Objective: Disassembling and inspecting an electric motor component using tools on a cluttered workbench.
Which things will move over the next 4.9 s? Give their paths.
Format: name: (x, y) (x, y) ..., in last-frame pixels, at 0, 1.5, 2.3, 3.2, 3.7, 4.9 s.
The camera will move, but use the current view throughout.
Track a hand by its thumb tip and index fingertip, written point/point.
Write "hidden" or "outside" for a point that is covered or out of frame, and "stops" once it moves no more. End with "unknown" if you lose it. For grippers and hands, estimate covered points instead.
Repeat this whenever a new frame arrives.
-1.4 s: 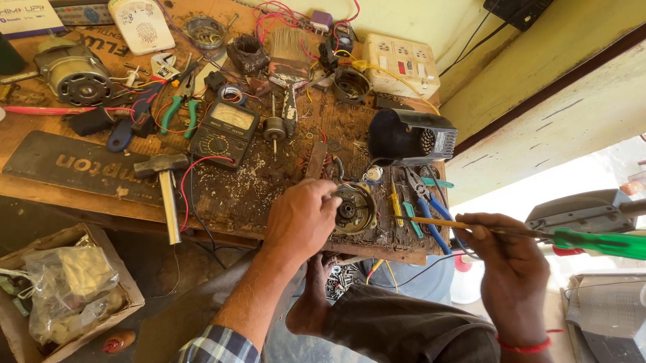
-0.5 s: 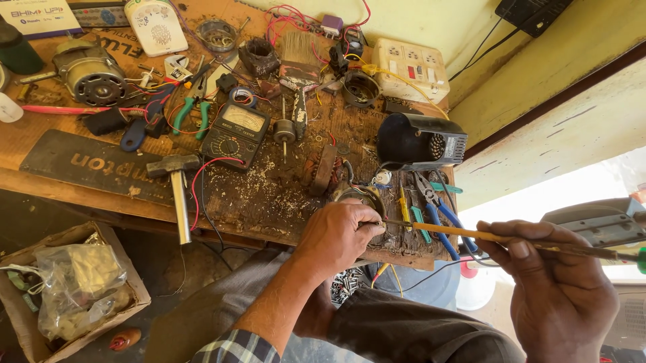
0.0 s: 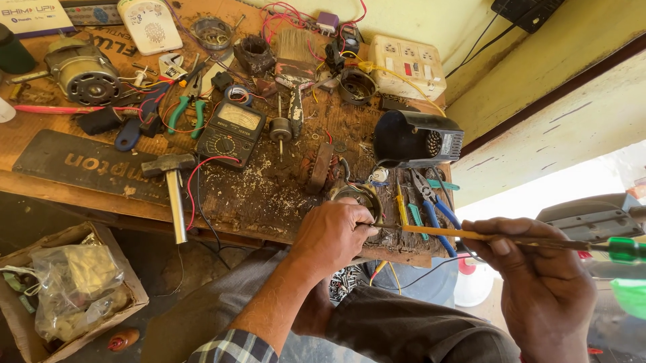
long screwdriver with green handle: (545, 242) (485, 190) (453, 167) (433, 160) (413, 172) (407, 184)
left hand: (377, 233)/(370, 224) (324, 213)/(326, 197) (327, 214)/(327, 202) (332, 213)/(328, 199) (345, 215)/(342, 187) (331, 231)/(335, 189)
right hand: (505, 243)/(506, 225) (423, 209)/(426, 190) (407, 194)/(409, 171) (387, 187)/(395, 172) (370, 197)/(382, 186) (421, 180)/(443, 105)

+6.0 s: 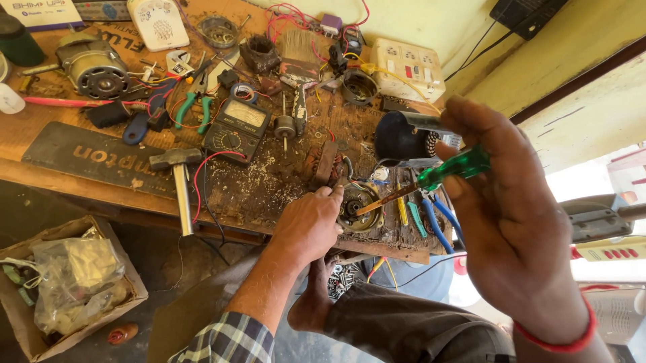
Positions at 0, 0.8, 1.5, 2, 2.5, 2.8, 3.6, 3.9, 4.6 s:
long screwdriver with green handle: (426, 182) (420, 191) (423, 192) (436, 187) (449, 190) (442, 194) (440, 199) (441, 200) (434, 190)
right hand: (441, 182)/(467, 115) (434, 192)/(471, 119) (436, 192)/(475, 122) (425, 197)/(446, 138) (430, 205)/(459, 153) (447, 208)/(455, 150) (439, 209)/(447, 167) (443, 211)/(457, 151) (412, 205)/(419, 175)

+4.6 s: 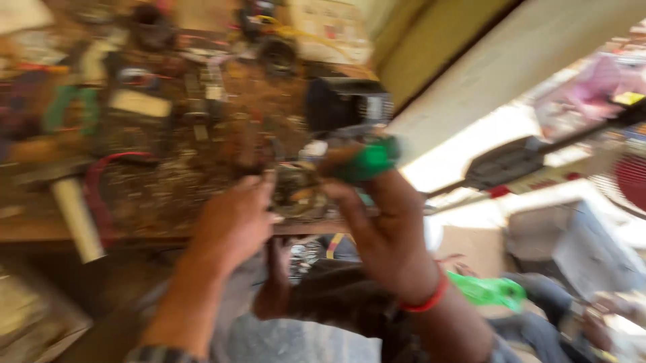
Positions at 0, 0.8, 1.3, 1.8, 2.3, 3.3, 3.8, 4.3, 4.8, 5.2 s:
long screwdriver with green handle: (353, 167) (474, 179) (458, 192) (452, 193) (504, 203) (482, 207) (478, 206) (478, 195) (442, 169) (421, 160)
left hand: (273, 216)/(266, 172) (275, 219)/(263, 174) (273, 220)/(261, 172) (275, 220)/(263, 172) (286, 201)/(283, 176) (310, 214)/(305, 206) (309, 217)/(303, 213) (306, 216)/(301, 205) (274, 207)/(269, 184) (272, 211)/(267, 182)
right hand: (332, 188)/(335, 152) (420, 187)/(417, 177) (418, 196)/(414, 190) (415, 198)/(411, 192) (447, 206)/(446, 191) (437, 211)/(442, 191) (435, 211)/(437, 193) (427, 205)/(433, 174) (392, 185)/(395, 160) (378, 178)/(379, 153)

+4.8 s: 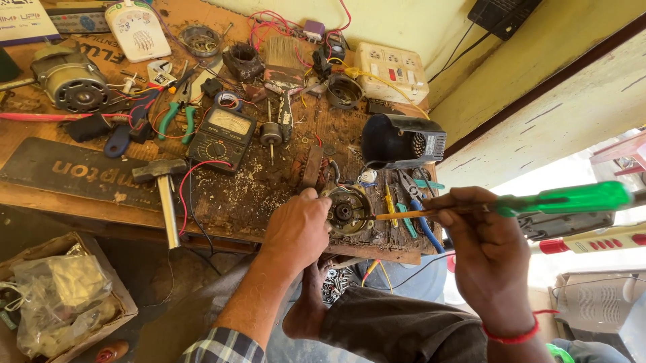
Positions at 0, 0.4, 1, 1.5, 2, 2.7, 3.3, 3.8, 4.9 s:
long screwdriver with green handle: (500, 206) (477, 196) (451, 176) (437, 164) (430, 171) (435, 165) (443, 167) (443, 169) (432, 176)
right hand: (448, 216)/(453, 193) (433, 208)/(436, 186) (418, 197)/(420, 170) (406, 186)/(405, 167) (388, 188)/(405, 180) (395, 183)/(404, 175) (400, 184)/(401, 172) (398, 187)/(405, 175) (393, 191)/(399, 181)

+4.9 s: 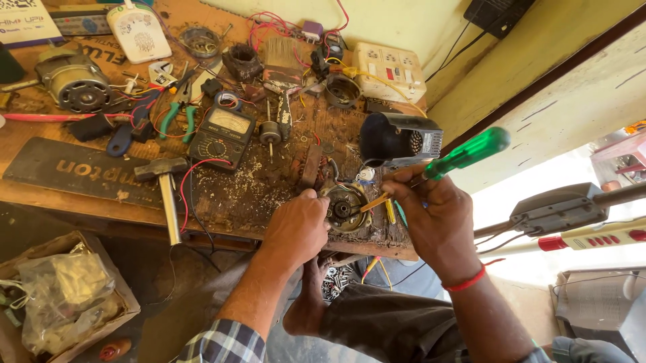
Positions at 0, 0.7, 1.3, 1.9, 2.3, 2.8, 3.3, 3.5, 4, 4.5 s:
long screwdriver with green handle: (430, 172) (437, 185) (438, 177) (437, 181) (430, 182) (434, 190) (423, 173) (419, 181) (426, 202) (422, 191)
left hand: (325, 222)/(321, 203) (323, 220)/(319, 203) (324, 224)/(321, 201) (324, 225)/(320, 202) (323, 226)/(321, 200) (325, 225)/(323, 200) (326, 227)/(324, 200) (340, 228)/(336, 195) (379, 220)/(370, 207) (334, 234)/(324, 230)
right hand: (392, 188)/(397, 178) (398, 196)/(398, 174) (402, 192)/(396, 182) (400, 196)/(394, 182) (390, 198)/(390, 190) (390, 204)/(377, 185) (381, 193)/(391, 200) (378, 199)/(381, 196) (437, 202)/(510, 134) (445, 194)/(476, 131)

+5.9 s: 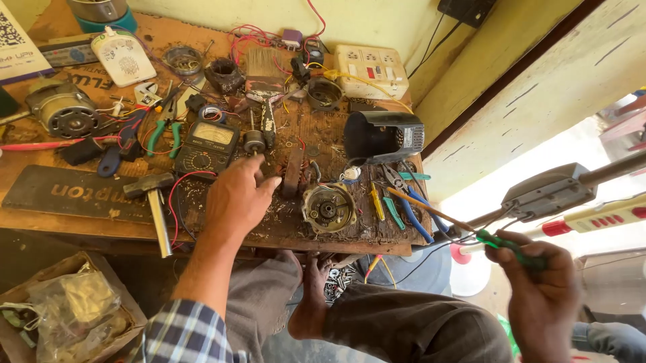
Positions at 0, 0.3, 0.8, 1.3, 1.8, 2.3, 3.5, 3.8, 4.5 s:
long screwdriver with green handle: (472, 231) (420, 222) (384, 207) (387, 212) stops
left hand: (279, 184)/(261, 157) (284, 205)/(276, 142) (285, 205)/(285, 146) (287, 203)/(280, 144) (290, 202)/(282, 143) (293, 202)/(283, 143) (295, 272)/(287, 240) (306, 260)/(299, 229) (309, 231)/(293, 210)
right hand: (503, 254)/(522, 248) (445, 266)/(443, 258) (400, 244)/(394, 225) (340, 229)/(342, 221) (344, 226)/(335, 226) (340, 230)/(336, 223) (357, 284)/(348, 258) (354, 272)/(346, 256) (355, 262)/(347, 252)

